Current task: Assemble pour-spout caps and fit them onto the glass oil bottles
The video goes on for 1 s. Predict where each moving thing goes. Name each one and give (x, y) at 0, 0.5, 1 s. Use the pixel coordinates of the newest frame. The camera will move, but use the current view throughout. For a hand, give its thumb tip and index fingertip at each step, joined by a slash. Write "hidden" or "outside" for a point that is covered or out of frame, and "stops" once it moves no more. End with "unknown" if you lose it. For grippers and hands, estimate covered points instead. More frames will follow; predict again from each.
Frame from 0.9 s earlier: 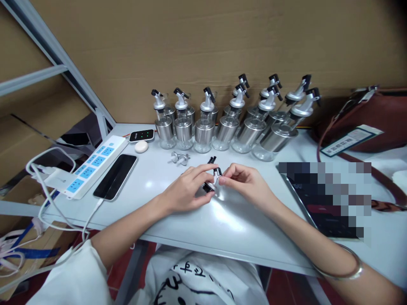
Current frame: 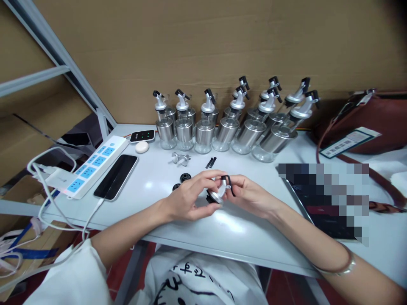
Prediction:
left hand: (221, 207)/(221, 196) (220, 202)/(217, 194) (218, 202)/(222, 188)
right hand: (233, 191)/(217, 190) (219, 184)/(214, 192) (224, 168)/(220, 181)

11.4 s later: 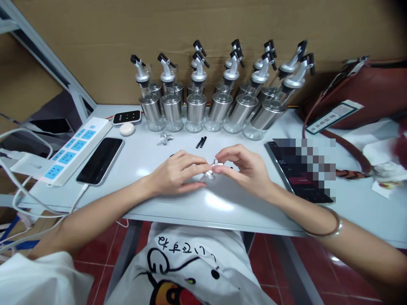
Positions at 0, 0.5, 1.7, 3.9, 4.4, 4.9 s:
silver pour spout body: (211, 170) (208, 174) (209, 174) (246, 161) (248, 158) (222, 159)
small black spout tip cap: (231, 169) (231, 169) (220, 161) hidden (260, 148) hidden
left hand: (207, 185)/(212, 170) (211, 191)/(206, 179) (211, 191)/(210, 180) (196, 214)/(184, 175) unknown
right hand: (213, 171)/(216, 160) (231, 162)/(231, 165) (222, 166)/(226, 162) (266, 152)/(247, 151) (259, 152)/(240, 153) (224, 151)/(213, 154)

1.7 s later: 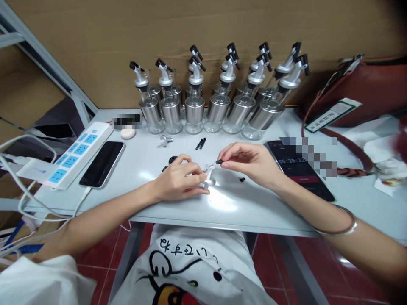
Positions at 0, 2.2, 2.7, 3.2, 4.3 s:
silver pour spout body: (209, 175) (242, 161) (244, 159) (221, 159) (221, 147)
round black ribbed stopper: (173, 159) (173, 159) (173, 159) hidden (195, 159)
small black spout tip cap: (219, 162) hidden (255, 148) hidden hidden
left hand: (211, 192)/(209, 181) (195, 214)/(181, 176) unknown
right hand: (221, 166)/(225, 162) (261, 152)/(244, 151) (255, 152)/(237, 154) (222, 152)/(212, 155) (232, 143)/(224, 144)

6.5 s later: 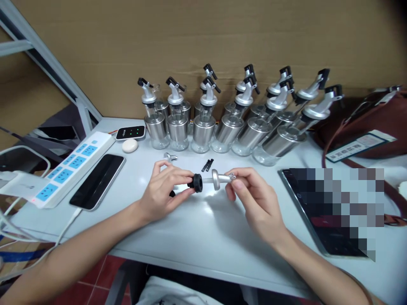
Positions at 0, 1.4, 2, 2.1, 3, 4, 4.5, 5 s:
silver pour spout body: (218, 179) (208, 194) (210, 191) (210, 189) (204, 191) (207, 189) (206, 190) (203, 196)
round black ribbed stopper: (196, 182) (195, 196) (200, 194) (201, 193) (198, 200) (202, 199) (201, 199) (200, 207)
left hand: (193, 187)/(191, 183) (196, 201)/(196, 198) (191, 198)/(201, 193) (192, 196)/(202, 192) (205, 212)/(205, 199) (200, 209)/(206, 204) (205, 207)/(199, 194) (201, 214)/(197, 201)
right hand: (234, 182)/(227, 182) (215, 199)/(210, 201) (216, 194)/(211, 198) (216, 192)/(210, 187) (208, 207)/(205, 189) (211, 206)/(204, 187) (212, 208)/(206, 189) (213, 214)/(203, 196)

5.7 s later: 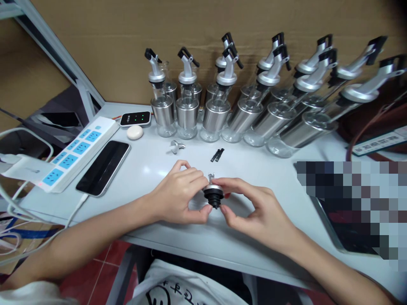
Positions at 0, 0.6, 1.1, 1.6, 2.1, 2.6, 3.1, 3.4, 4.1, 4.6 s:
round black ribbed stopper: (214, 197) (214, 199) (214, 202) (215, 203) (214, 202) (217, 201) (213, 192) (207, 192) (205, 194) (204, 194)
small black spout tip cap: hidden hidden hidden hidden hidden (210, 178) (210, 167) (205, 168) (210, 171) (214, 173)
thin black plastic lever: (216, 155) (216, 155) (216, 155) (216, 155) (216, 155) (216, 155) (216, 155) (216, 155) (225, 177) (226, 171)
left hand: (209, 204)/(208, 193) (207, 206)/(205, 196) (208, 206)/(205, 198) (210, 208)/(205, 201) (207, 207)/(208, 197) (210, 202)/(207, 197) (215, 197)/(217, 185) (207, 197)/(212, 185) (204, 194)/(211, 188) (203, 193)/(213, 188)
right hand: (224, 204)/(212, 185) (222, 207)/(213, 189) (226, 207)/(218, 197) (228, 207)/(218, 200) (224, 207)/(219, 200) (228, 202)/(222, 196) (220, 194)/(219, 184) (220, 188)/(222, 181) (226, 183)/(232, 185) (231, 178)/(236, 184)

